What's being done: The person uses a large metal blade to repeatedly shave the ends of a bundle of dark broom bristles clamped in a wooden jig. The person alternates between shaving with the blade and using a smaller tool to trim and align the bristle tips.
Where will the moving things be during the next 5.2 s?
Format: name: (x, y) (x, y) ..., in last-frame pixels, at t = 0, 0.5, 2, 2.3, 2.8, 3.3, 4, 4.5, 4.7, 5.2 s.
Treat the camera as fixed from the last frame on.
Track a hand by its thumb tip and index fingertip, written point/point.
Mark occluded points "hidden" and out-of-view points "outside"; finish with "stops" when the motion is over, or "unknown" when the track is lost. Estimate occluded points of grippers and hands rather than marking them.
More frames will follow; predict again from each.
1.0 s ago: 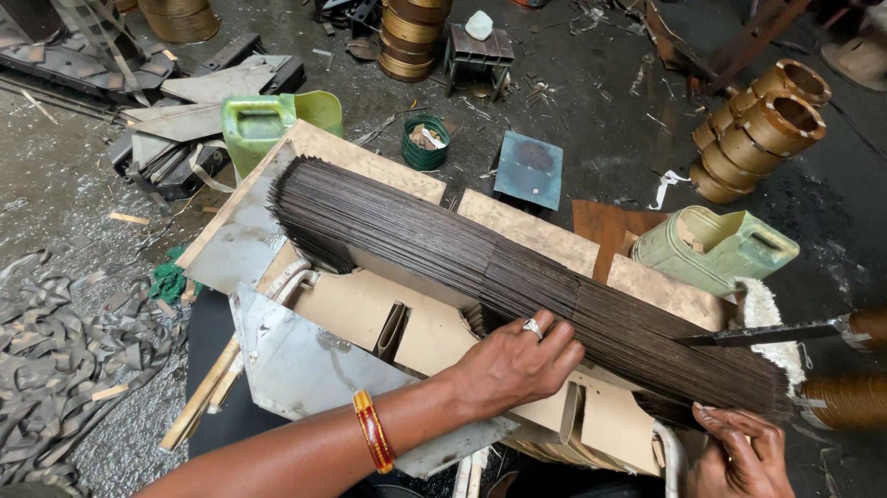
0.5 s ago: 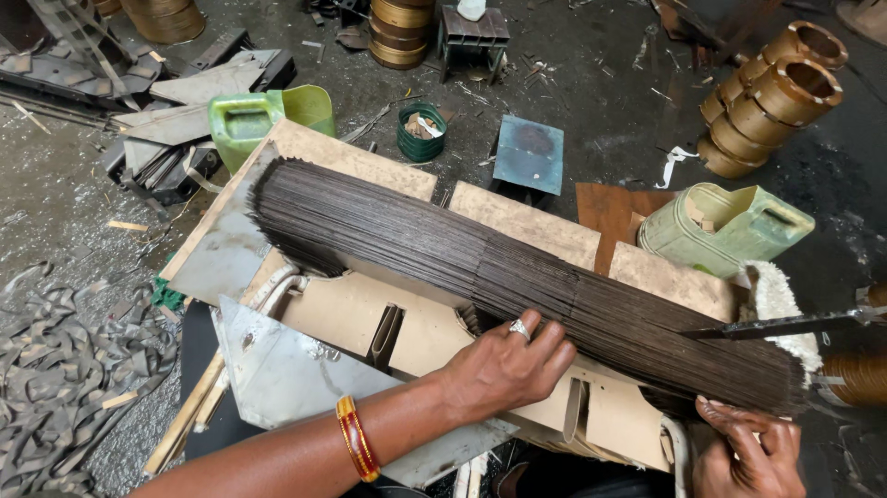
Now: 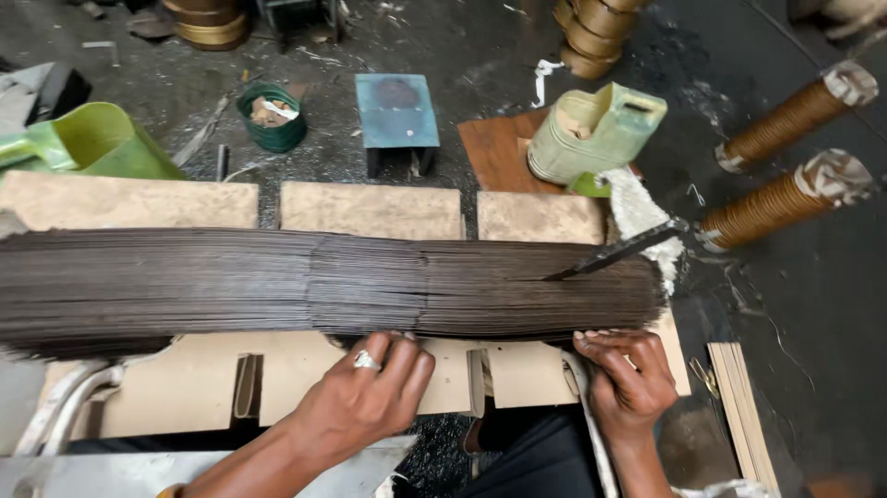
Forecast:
flat grey metal blade with pointed ends: (166, 470) (166, 470) (179, 480) (187, 441) (102, 360) (141, 370) (117, 387) (164, 357) (186, 347) (207, 329)
thin knife tool with black taped handle: (617, 250) (617, 250) hidden hidden (618, 249) (486, 367) (455, 374) (383, 385) (385, 394) (567, 409)
left hand: (397, 370)/(403, 359) (405, 366)/(408, 356) outside/(75, 415) (166, 452)/(151, 415) (64, 380)/(39, 347) (77, 401)/(68, 361) (63, 408)/(42, 378) (143, 370)/(152, 330) (159, 369)/(184, 323) (176, 349)/(209, 308)
right hand: (597, 347)/(585, 336) (584, 346)/(583, 343) outside/(226, 427) (283, 464)/(233, 438) (580, 267)/(591, 258) (474, 384)/(473, 371) (446, 381)/(434, 374) (402, 427)/(393, 412) (404, 437)/(393, 418) (562, 384)/(566, 373)

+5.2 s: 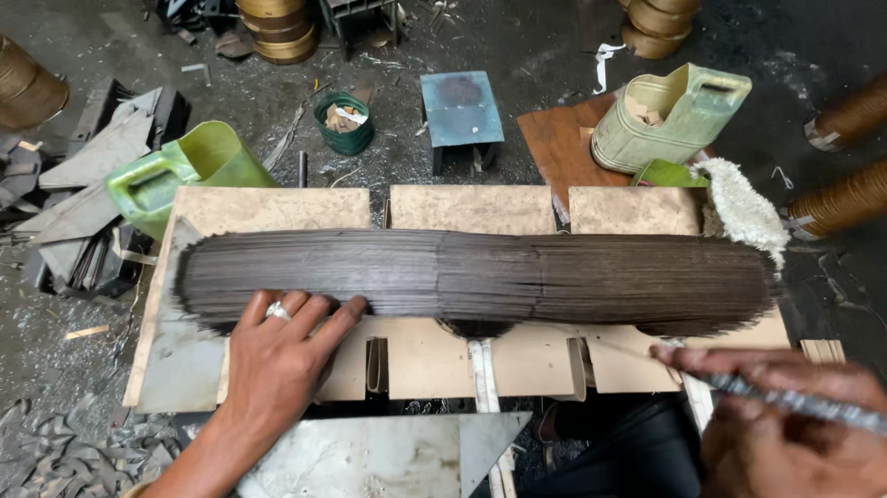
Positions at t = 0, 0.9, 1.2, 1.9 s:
thin knife tool with black taped handle: (748, 389) (488, 246) (497, 254) (495, 259)
left hand: (330, 332)/(357, 297) (136, 324)/(110, 306) (202, 343)/(200, 324) (208, 365)/(206, 333)
right hand: (719, 368)/(730, 356) (384, 313)/(368, 298) (384, 319)/(369, 306) (379, 327)/(366, 312)

